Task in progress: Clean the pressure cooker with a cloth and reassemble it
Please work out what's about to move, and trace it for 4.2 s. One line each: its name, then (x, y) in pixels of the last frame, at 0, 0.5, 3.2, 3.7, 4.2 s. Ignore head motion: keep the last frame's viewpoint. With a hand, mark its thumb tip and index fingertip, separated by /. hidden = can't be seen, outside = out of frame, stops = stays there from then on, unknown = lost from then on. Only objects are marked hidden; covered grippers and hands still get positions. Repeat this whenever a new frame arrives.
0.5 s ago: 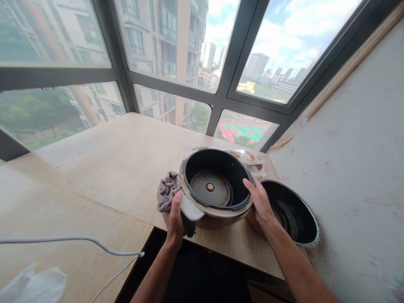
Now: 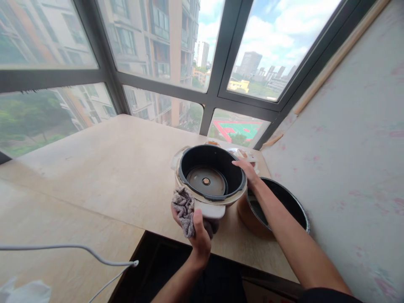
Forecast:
gray-purple cloth: (186, 212) (170, 184) (168, 193) (189, 192) (173, 187)
left hand: (197, 205)/(185, 196) (170, 173)/(172, 170) (164, 185)/(157, 175) (208, 208)/(213, 191) (186, 200)/(199, 185)

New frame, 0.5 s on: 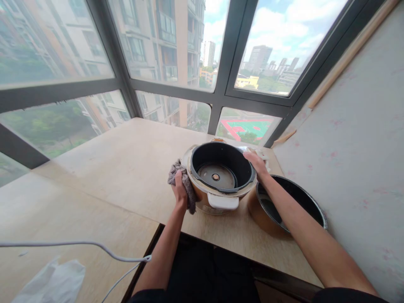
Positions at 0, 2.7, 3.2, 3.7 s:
gray-purple cloth: (181, 181) (179, 187) (198, 187) (183, 183)
left hand: (180, 170)/(182, 168) (176, 180)/(169, 171) (217, 203)/(221, 187) (195, 195)/(207, 182)

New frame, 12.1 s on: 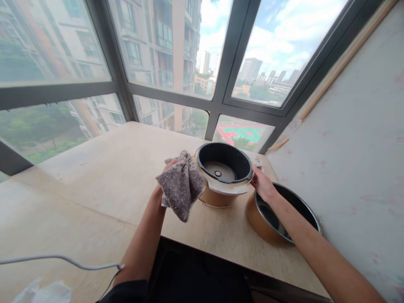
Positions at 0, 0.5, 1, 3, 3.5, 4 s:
cream pressure cooker body: (223, 171) (221, 173) (219, 175) (214, 176) (209, 177) (208, 179)
gray-purple cloth: (181, 185) (188, 214) (205, 241) hidden hidden hidden
left hand: (183, 164)/(180, 165) (189, 184)/(189, 189) (210, 220)/(205, 198) (183, 164)/(183, 166) (172, 189)/(170, 185) (172, 169)/(170, 168)

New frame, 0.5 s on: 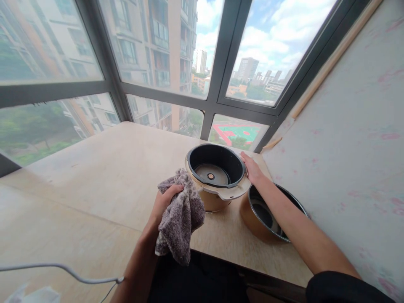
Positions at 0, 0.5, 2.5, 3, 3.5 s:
cream pressure cooker body: (215, 173) (213, 175) (207, 176) (201, 177) (200, 179)
gray-purple cloth: (180, 215) (195, 241) hidden hidden hidden
left hand: (181, 185)/(181, 189) (201, 220)/(198, 199) (177, 164)/(177, 166) (165, 190)/(163, 186) (165, 169)/(163, 169)

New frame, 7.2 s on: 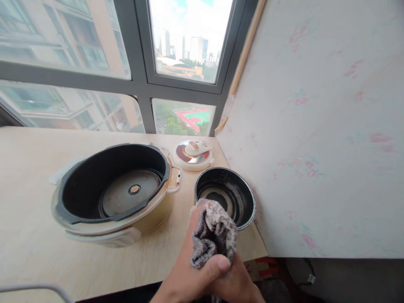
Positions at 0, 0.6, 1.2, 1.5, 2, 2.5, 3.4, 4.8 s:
gray-purple cloth: (213, 233) (235, 235) (225, 248) (181, 245) (171, 264) (195, 258) (206, 252) (219, 218)
left hand: (220, 259)/(208, 205) (212, 240)/(207, 213) (204, 244)/(190, 214) (170, 268)/(139, 243) (167, 293)/(128, 302) (192, 301)/(207, 299) (181, 265)/(180, 228) (233, 300)/(213, 246)

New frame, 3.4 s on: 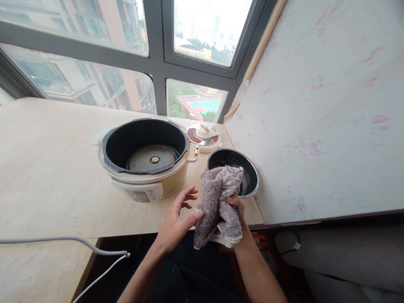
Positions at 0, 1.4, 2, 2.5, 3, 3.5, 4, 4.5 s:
gray-purple cloth: (219, 205) (231, 181) (263, 177) (230, 175) (234, 190) (237, 172) (220, 176) (220, 198)
black-lined inner pot: (234, 173) (234, 173) (229, 173) (231, 174) (232, 174) (230, 173) (226, 180) (226, 182)
left hand: (201, 209)/(197, 188) (240, 232)/(230, 191) (219, 179)/(204, 166) (212, 175)/(206, 159) (211, 169)/(206, 159) (210, 175)/(205, 159) (203, 180)/(199, 162) (203, 178)/(201, 162)
right hand: (223, 197)/(216, 186) (229, 183)/(229, 178) (263, 161)/(257, 165) (225, 163)/(228, 164) (220, 189)/(211, 185) (233, 179)/(227, 183) (222, 176)/(210, 173) (216, 194)/(207, 191)

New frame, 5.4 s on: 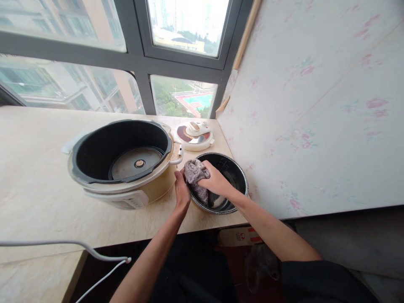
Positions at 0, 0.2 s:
gray-purple cloth: (198, 178) (197, 186)
right hand: (198, 181)/(199, 172) (200, 196)/(198, 185)

